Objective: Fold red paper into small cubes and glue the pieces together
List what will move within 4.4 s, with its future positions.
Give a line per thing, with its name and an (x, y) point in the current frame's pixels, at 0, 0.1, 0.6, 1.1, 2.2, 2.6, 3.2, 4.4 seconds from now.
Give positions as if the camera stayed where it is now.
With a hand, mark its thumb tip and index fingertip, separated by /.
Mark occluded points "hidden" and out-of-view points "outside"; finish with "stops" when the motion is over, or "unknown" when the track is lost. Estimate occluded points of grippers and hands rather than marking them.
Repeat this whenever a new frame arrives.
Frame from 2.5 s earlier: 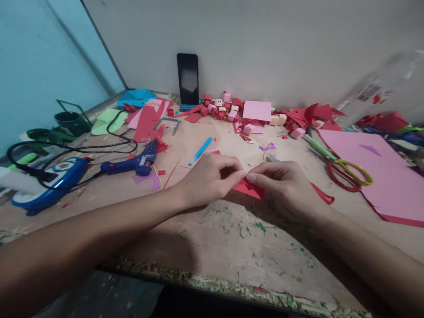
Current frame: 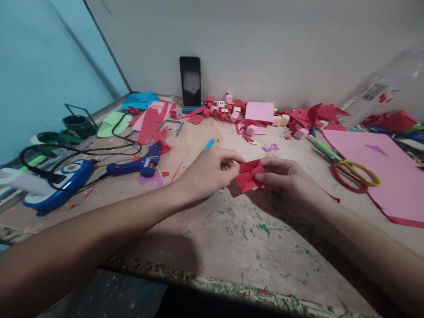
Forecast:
small folded red paper: (249, 176) (248, 175) (254, 164) (247, 181) (249, 175) (248, 183) (248, 180) (254, 172)
left hand: (235, 171)/(249, 169) (239, 170)/(248, 171) (240, 162)/(238, 161) (249, 170)/(247, 177) (246, 168)/(248, 166) (246, 173)/(250, 170) (245, 171)/(248, 168) (249, 186)/(251, 186)
right hand: (250, 177)/(251, 171) (251, 176)/(250, 170) (259, 164)/(259, 165) (249, 174)/(247, 180) (241, 183)/(241, 182) (245, 175)/(244, 182) (251, 182)/(249, 184) (251, 169)/(252, 172)

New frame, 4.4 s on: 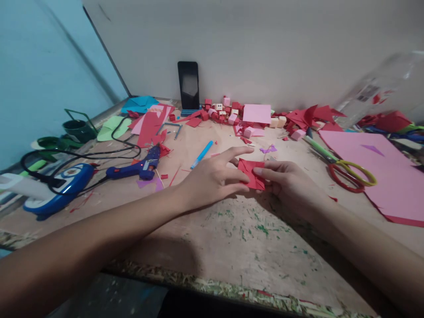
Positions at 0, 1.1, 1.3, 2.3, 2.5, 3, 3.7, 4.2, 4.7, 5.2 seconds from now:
small folded red paper: (252, 174) (245, 153) (244, 153) (248, 157) (249, 157) (250, 162) (254, 166) (253, 170) (253, 174) (253, 174)
left hand: (247, 188)/(249, 188) (242, 159)/(239, 164) (244, 161)/(240, 164) (245, 162)/(233, 161) (248, 162)/(238, 151) (245, 167)/(250, 161) (251, 170)/(254, 169) (250, 173)/(252, 176) (248, 170)/(252, 178) (246, 170)/(249, 178)
right hand: (249, 171)/(249, 174) (253, 168)/(254, 152) (251, 166)/(250, 160) (253, 165)/(260, 167) (253, 165)/(261, 167) (248, 169)/(256, 150) (248, 174)/(249, 175) (244, 180)/(243, 181) stops

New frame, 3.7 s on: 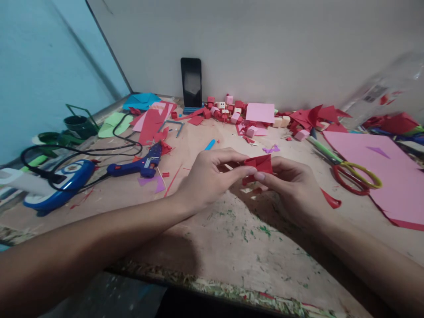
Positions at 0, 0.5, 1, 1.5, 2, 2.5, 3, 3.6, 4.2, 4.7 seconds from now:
small folded red paper: (258, 166) (256, 170) (256, 174) (256, 174) (253, 179) (257, 176) (259, 172) (250, 178) (251, 185) (248, 182)
left hand: (255, 170)/(258, 168) (254, 173)/(256, 176) (252, 170)/(255, 178) (250, 170)/(253, 177) (252, 177)/(255, 185) (253, 180)/(251, 190) (253, 181)/(247, 192) (249, 169)/(246, 179) (250, 173)/(246, 185) (249, 172)/(247, 185)
right hand: (252, 174)/(252, 175) (247, 180)/(246, 180) (246, 182)/(246, 186) (247, 181)/(247, 183) (252, 171)/(252, 176) (255, 167)/(256, 170) (259, 161)/(260, 165) (251, 171)/(250, 178) (248, 174)/(246, 184) (249, 173)/(250, 184)

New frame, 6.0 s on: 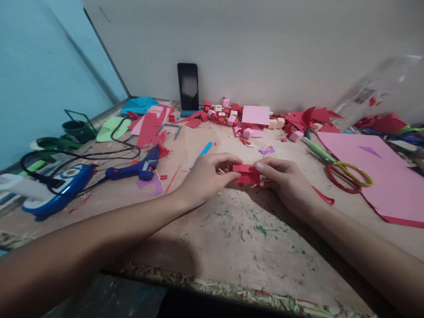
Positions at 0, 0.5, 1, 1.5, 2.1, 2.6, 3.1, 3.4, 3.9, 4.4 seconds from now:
small folded red paper: (246, 175) (245, 170) (244, 172) (248, 175) (251, 175) (254, 170) (251, 167) (243, 154) (246, 156) (248, 157)
left hand: (240, 174)/(244, 167) (240, 162)/(239, 169) (240, 162)/(237, 171) (245, 166)/(243, 169) (245, 174)/(243, 159) (251, 187)/(251, 182) (251, 177)/(247, 178) (243, 163)/(238, 163) (245, 163)/(241, 166) (248, 170)/(241, 161)
right hand: (251, 165)/(250, 171) (245, 176)/(247, 173) (242, 182)/(245, 176) (247, 178)/(246, 176) (245, 173)/(243, 178) (249, 170)/(246, 174) (248, 167)/(245, 169) (252, 172)/(262, 157) (252, 166)/(254, 167) (253, 165)/(258, 167)

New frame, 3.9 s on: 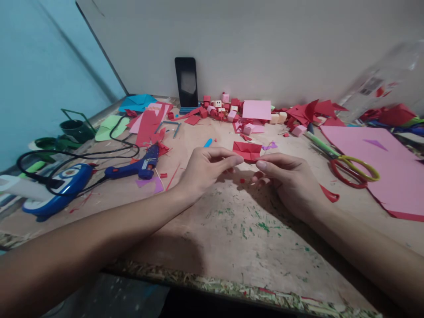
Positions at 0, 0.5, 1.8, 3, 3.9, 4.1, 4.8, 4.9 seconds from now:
small folded red paper: (247, 152) (249, 153) (247, 160) (248, 161) (242, 154) (242, 154) (245, 157) (245, 157)
left hand: (246, 159)/(242, 163) (249, 166)/(242, 157) (244, 163)/(230, 158) (244, 165)/(239, 176) (241, 157)/(237, 168) (240, 157)/(237, 170) stops
right hand: (253, 163)/(256, 164) (255, 161)/(259, 163) (250, 166)/(265, 159) (243, 173)/(251, 177) (249, 164)/(257, 164) (251, 164)/(258, 161) (250, 167)/(253, 160) (249, 167)/(253, 161)

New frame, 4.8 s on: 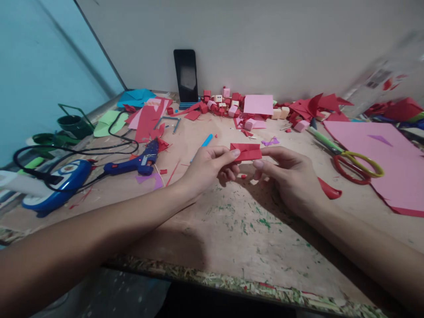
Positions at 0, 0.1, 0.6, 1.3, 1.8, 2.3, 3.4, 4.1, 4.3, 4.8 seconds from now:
small folded red paper: (246, 152) (246, 152) (244, 153) (251, 159) (255, 154) (255, 154) (255, 165) (256, 163) (254, 165) (253, 166)
left hand: (242, 153)/(237, 169) (241, 153)/(237, 168) (240, 152)/(236, 169) (248, 161)/(243, 173) (244, 161)/(237, 160) (245, 159)/(239, 155) (251, 165)/(250, 167) (247, 163)/(244, 162) (244, 164)/(243, 168) (244, 170)/(243, 171)
right hand: (251, 162)/(254, 156) (251, 162)/(255, 157) (253, 161)/(260, 165) (249, 162)/(254, 170) (252, 158)/(256, 166) (253, 157)/(253, 161) (244, 170)/(248, 177) (247, 166)/(250, 176) (248, 171)/(245, 177) (248, 171)/(245, 177)

